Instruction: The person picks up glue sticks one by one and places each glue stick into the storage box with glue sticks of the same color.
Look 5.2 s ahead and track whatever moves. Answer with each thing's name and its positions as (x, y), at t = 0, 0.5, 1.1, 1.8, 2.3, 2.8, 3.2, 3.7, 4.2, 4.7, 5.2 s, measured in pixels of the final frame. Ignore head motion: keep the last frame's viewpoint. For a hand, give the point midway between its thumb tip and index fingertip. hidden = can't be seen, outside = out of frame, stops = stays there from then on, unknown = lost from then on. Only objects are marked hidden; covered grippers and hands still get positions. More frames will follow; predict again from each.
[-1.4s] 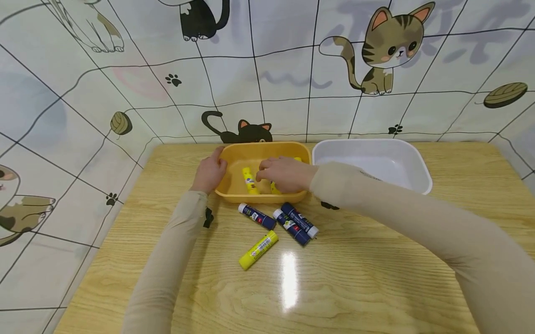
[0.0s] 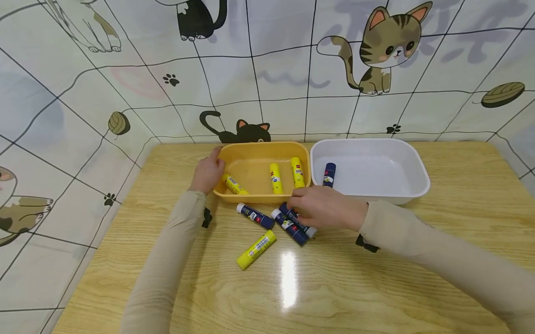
dark blue glue stick: (298, 221) (294, 216) (293, 216) (296, 216) (301, 219) (308, 218) (318, 208) (327, 199) (336, 193) (345, 176) (348, 170)
right hand: (296, 216) (297, 220) (298, 218) (300, 219) (307, 222) (314, 224) (322, 212) (330, 203) (338, 195) (346, 178) (349, 171)

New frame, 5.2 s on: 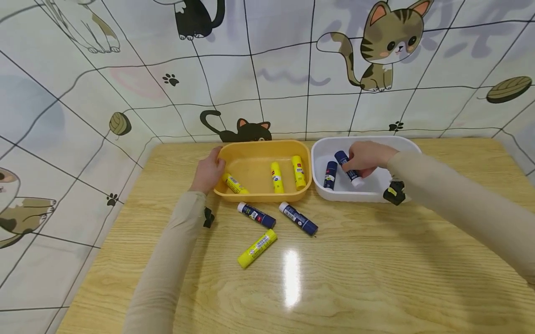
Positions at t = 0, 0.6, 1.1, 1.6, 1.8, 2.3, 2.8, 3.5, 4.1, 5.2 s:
dark blue glue stick: (349, 169) (338, 174) stops
dark blue glue stick: (298, 219) (298, 219) (298, 219) (298, 219) (298, 219) (298, 219) (298, 219) (294, 214) (295, 222) (350, 232)
right hand: (350, 169) (344, 172) (336, 181) (335, 188) (334, 188) (323, 204) (314, 217) (297, 220) (297, 228) (343, 229)

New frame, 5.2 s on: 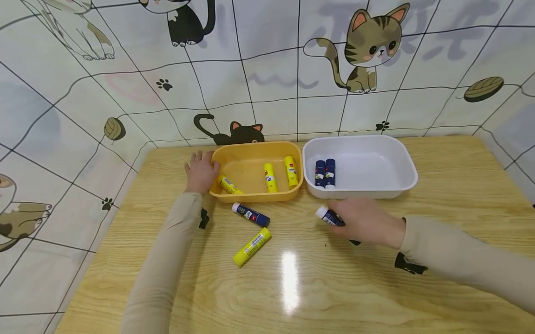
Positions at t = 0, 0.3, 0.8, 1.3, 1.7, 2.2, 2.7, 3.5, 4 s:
dark blue glue stick: (336, 221) (343, 211) (351, 195) (347, 177) (341, 179) (338, 179) (339, 183) (341, 174) (341, 174)
right hand: (334, 225) (344, 215) (354, 200) (349, 181) (347, 181) (344, 180) (339, 179) (314, 199) (302, 221)

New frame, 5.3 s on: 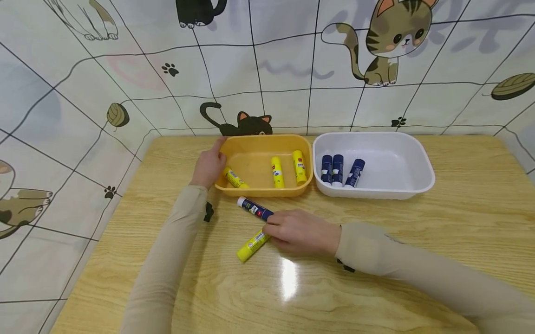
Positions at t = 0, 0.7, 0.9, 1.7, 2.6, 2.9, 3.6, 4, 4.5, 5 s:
yellow glue stick: (254, 244) (250, 242) (248, 244) (247, 242) (248, 222) (248, 219) (253, 189) (253, 175) (261, 157) (277, 157)
right hand: (272, 239) (259, 240) (256, 241) (254, 240) (255, 223) (256, 220) (259, 197) (260, 181) (268, 165) (277, 158)

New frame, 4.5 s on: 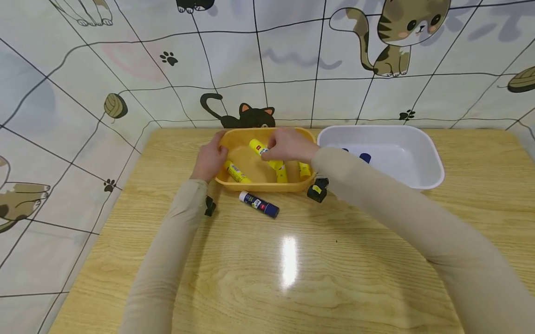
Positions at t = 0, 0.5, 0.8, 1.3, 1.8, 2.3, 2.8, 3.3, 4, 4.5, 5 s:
yellow glue stick: (265, 153) (282, 152) (286, 160) (292, 165) (298, 165) stops
dark blue glue stick: (259, 204) (259, 204) (259, 204) (259, 204) (259, 204) (259, 204) (254, 204) (251, 202) (250, 208) (263, 210) (276, 208)
right hand: (271, 159) (280, 152) (285, 155) (288, 160) (276, 177) (265, 198) (269, 210) (263, 208) (261, 208) (273, 209) (285, 209)

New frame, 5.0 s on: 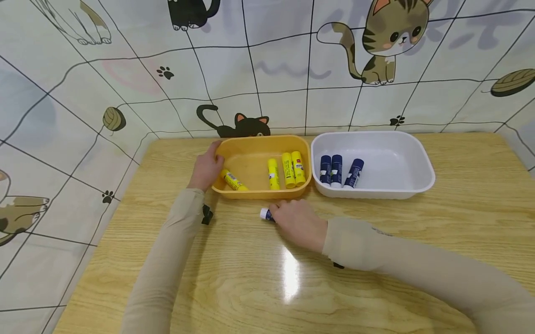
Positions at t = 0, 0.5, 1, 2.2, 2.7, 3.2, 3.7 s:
dark blue glue stick: (268, 214) (290, 214) (312, 212) (343, 207) (354, 194) (356, 179) (346, 180)
right hand: (281, 215) (300, 218) (323, 217) (350, 211) (364, 200) (366, 186) (352, 178)

